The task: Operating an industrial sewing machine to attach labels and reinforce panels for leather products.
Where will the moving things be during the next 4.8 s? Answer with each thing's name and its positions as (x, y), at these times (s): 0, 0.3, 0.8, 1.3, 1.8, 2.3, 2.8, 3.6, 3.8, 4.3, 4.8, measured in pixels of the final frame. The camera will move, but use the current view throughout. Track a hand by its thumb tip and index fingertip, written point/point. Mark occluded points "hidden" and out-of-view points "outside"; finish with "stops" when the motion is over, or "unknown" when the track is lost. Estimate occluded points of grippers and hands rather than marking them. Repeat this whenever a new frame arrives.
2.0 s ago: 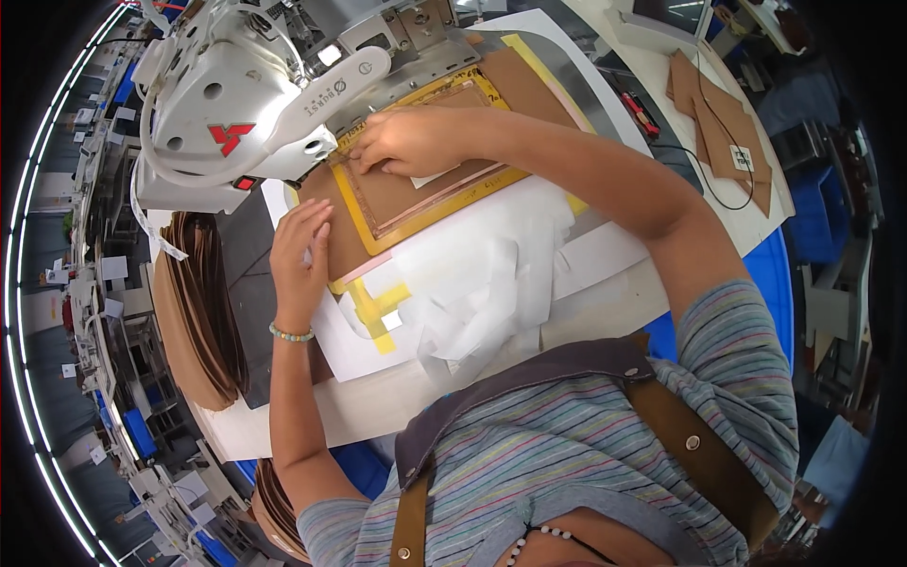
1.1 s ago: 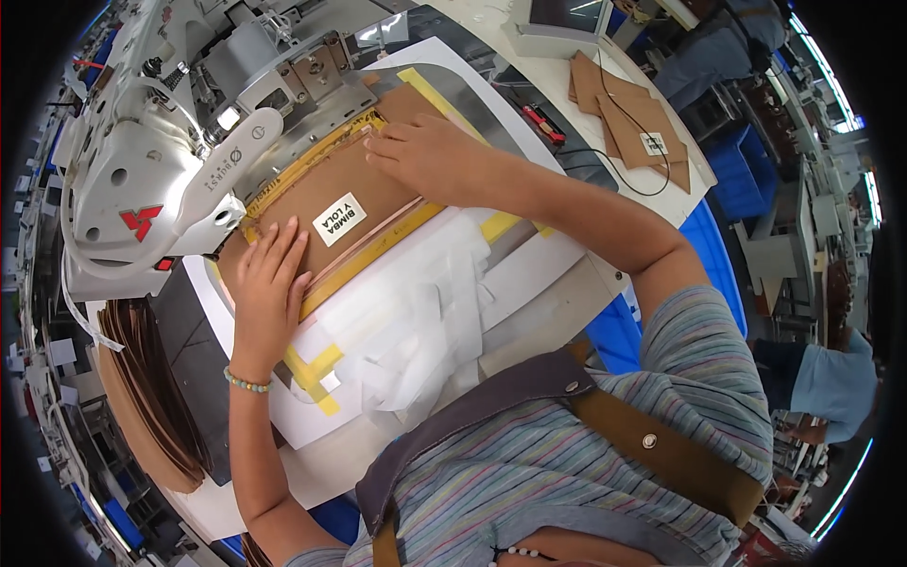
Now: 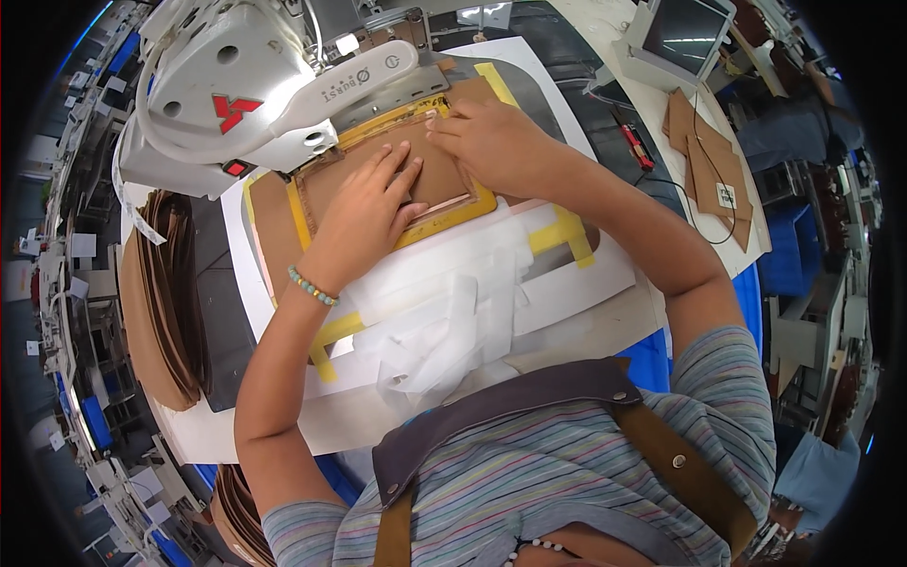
brown panel with white label: (380, 170) (366, 180) (347, 200) (334, 209) (335, 209) (331, 210) (327, 208) (317, 178) (312, 170) (300, 156) (300, 171)
tangled bunch of white strips: (453, 337) (453, 337) (453, 337) (453, 337) (453, 337) (453, 337) (453, 337) (453, 337) (453, 337) (453, 337) (401, 353)
left hand: (417, 208)/(416, 163) (413, 207)/(408, 163) (403, 207)/(395, 165) (389, 211)/(378, 170) (353, 251)/(357, 217) (377, 257)/(382, 221) (372, 262)/(379, 218) (360, 218)/(364, 181) (356, 203)/(357, 169) (316, 194)/(319, 166) (241, 234)/(234, 203)
right hand: (462, 151)/(434, 132) (450, 155)/(423, 140) (426, 167)/(399, 153) (448, 134)/(429, 126) (470, 175)/(450, 165) (437, 232)/(404, 229) (429, 235)/(394, 228) (409, 207)/(376, 192) (420, 201)/(390, 186) (473, 261)/(425, 230) (440, 357)/(380, 349)

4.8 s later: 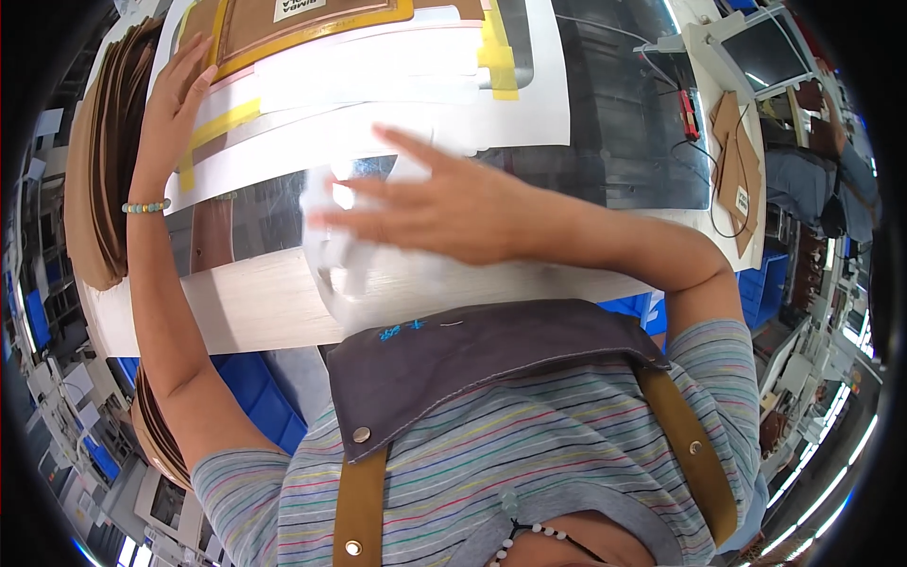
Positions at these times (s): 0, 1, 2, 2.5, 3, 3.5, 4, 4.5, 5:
brown panel with white label: (300, 11) outside outside outside (282, 1) (57, 362) (160, 439) hidden hidden
bunch of flat white strips: (361, 74) (361, 74) (361, 74) (361, 74) (361, 74) (361, 74) (361, 74) (361, 74) (520, 77)
tangled bunch of white strips: (361, 241) (504, 168) stops
left hand: (205, 74)/(209, 39) (248, 35)/(236, 10) (299, 5)/(290, 2) outside (164, 38)/(160, 45) (77, 473)/(75, 488) (171, 494)/(179, 523) (267, 136)/(279, 87) (424, 95)/(472, 57)
right hand: (409, 255)/(339, 229) (363, 294)/(340, 300) (611, 30)/(583, 1) (623, 81)/(582, 47) (665, 69)/(645, 33) (667, 62)/(643, 40) (669, 70)/(649, 43) (686, 94)/(668, 57) (590, 116)/(607, 50)

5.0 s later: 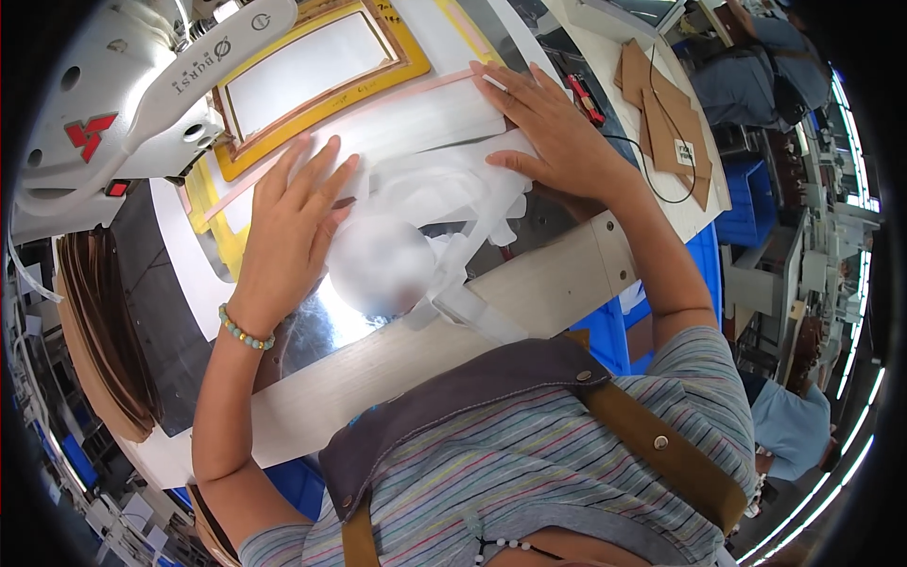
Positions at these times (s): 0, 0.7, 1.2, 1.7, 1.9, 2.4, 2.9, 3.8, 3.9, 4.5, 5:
bunch of flat white strips: (411, 145) (408, 153) (367, 156) (394, 152) (402, 151) (392, 213) (402, 191) (419, 188) (423, 183) (399, 159) (395, 157)
tangled bunch of white strips: (408, 258) (408, 258) (408, 258) (408, 258) (408, 258) (411, 291) (400, 296) stops
single white strip: hidden hidden hidden hidden (466, 169) (544, 85) stops
left hand: (330, 210)/(353, 158) (336, 209)/(360, 165) (279, 248)/(296, 208) (308, 208)/(321, 165) (345, 209)/(361, 161) (380, 299)/(399, 248) (361, 264)/(390, 224) (412, 221)/(418, 149) (407, 220)/(416, 155) (394, 202)/(393, 154) (387, 182)/(378, 129)
right hand: (487, 155)/(477, 79) (468, 156)/(461, 93) (446, 113)/(441, 62) (508, 153)/(494, 123) (489, 185)/(491, 170) (533, 117)/(529, 95) (464, 224)/(433, 184) (471, 160)/(449, 148) (473, 166)/(446, 132) (432, 173)/(417, 118) (410, 167)/(401, 138)

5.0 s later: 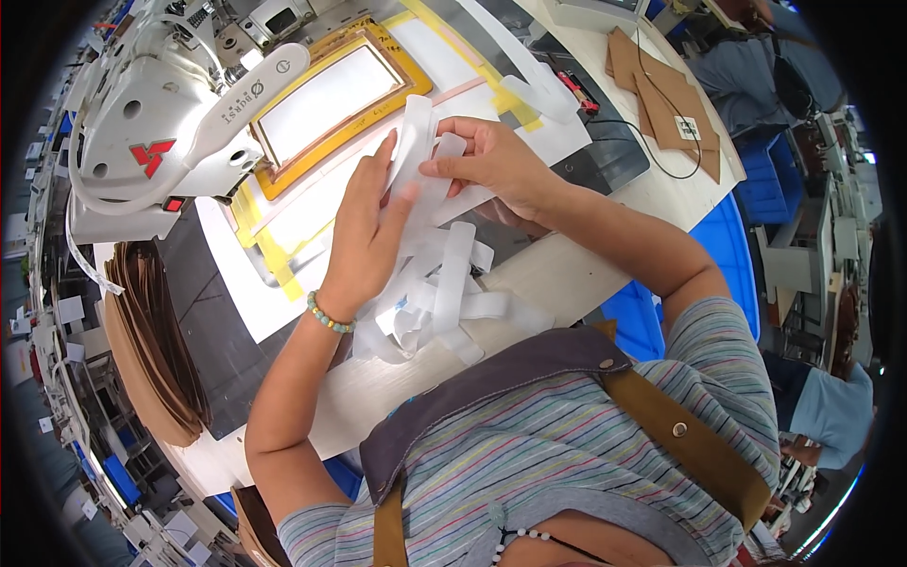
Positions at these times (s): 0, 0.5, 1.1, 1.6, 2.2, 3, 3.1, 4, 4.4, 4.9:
bunch of flat white strips: (414, 167) (421, 157) (423, 153) (391, 152) (414, 151) (352, 186) (354, 183) (378, 178) (367, 188) (357, 185)
left hand: (409, 190)/(395, 145) (414, 185)/(394, 189) (425, 178)/(402, 169) (406, 151)/(396, 101) (401, 175)/(425, 118) (304, 226)/(286, 172) (295, 235)/(275, 187) (344, 242)/(304, 195) (297, 236)/(287, 203) (333, 234)/(312, 192)
right hand: (426, 173)/(417, 151) (429, 157)/(419, 136) (425, 140)/(419, 118) (366, 84)/(362, 77) (406, 113)/(349, 103) (408, 140)/(413, 118) (416, 131)/(417, 108) (451, 151)/(452, 85) (428, 196)/(416, 136) (421, 189)/(388, 160)

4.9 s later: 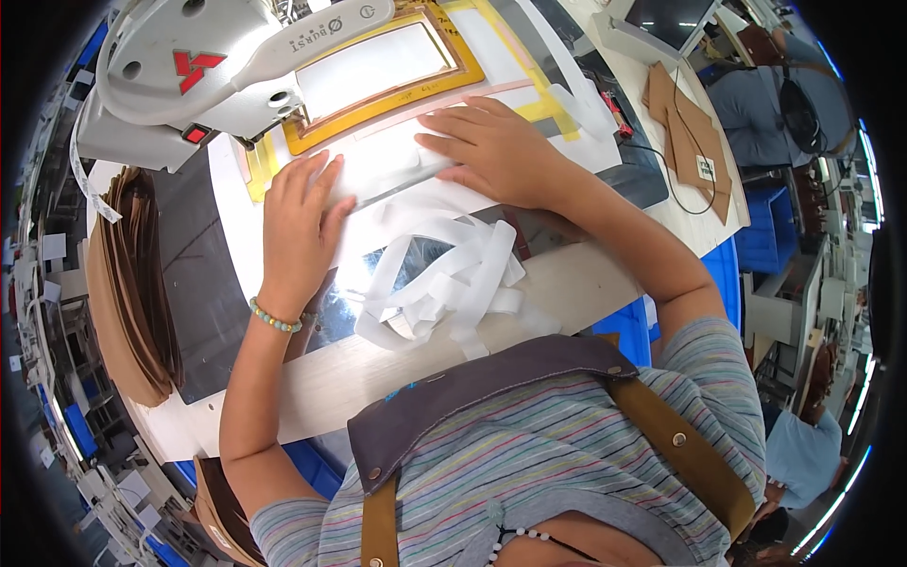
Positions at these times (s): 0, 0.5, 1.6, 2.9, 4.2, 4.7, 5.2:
bunch of flat white strips: (385, 159) (384, 158) (410, 161) (403, 178) (444, 183) (452, 182) (455, 190)
left hand: (349, 204)/(338, 156) (330, 207)/(323, 172) (351, 237)/(327, 180) (348, 228)/(350, 191) (407, 214)/(430, 155) (424, 203)/(433, 153) (421, 210)/(424, 182)
right hand: (448, 176)/(421, 140) (444, 142)/(423, 115) (495, 144)/(503, 87) (468, 192)/(451, 153) (485, 192)/(476, 156) (485, 201)/(479, 164) (489, 203)/(483, 176)

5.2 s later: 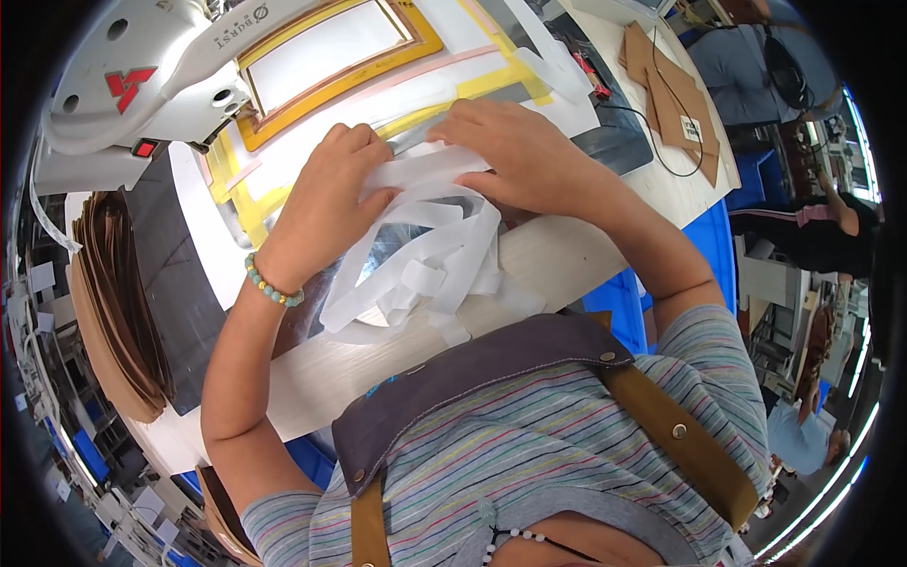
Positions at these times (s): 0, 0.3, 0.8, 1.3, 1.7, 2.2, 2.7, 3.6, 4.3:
bunch of flat white strips: (421, 167) (418, 186) (394, 150) (396, 165) (400, 163) (401, 174) (404, 179) stops
left hand: (387, 191)/(388, 162) (385, 213)/(384, 186) (344, 187)/(334, 150) (350, 199)/(340, 167) (346, 197)/(335, 179) (343, 202)/(334, 190) (347, 201)/(343, 182) (353, 225)/(338, 202) (361, 229)/(370, 182)
right hand: (458, 178)/(450, 150) (461, 183)/(451, 164) (458, 141)/(457, 123) (450, 158)/(438, 125) (445, 148)/(438, 122) (451, 139)/(446, 132) (441, 173)/(416, 133) (457, 174)/(455, 157) (460, 153)/(436, 147)

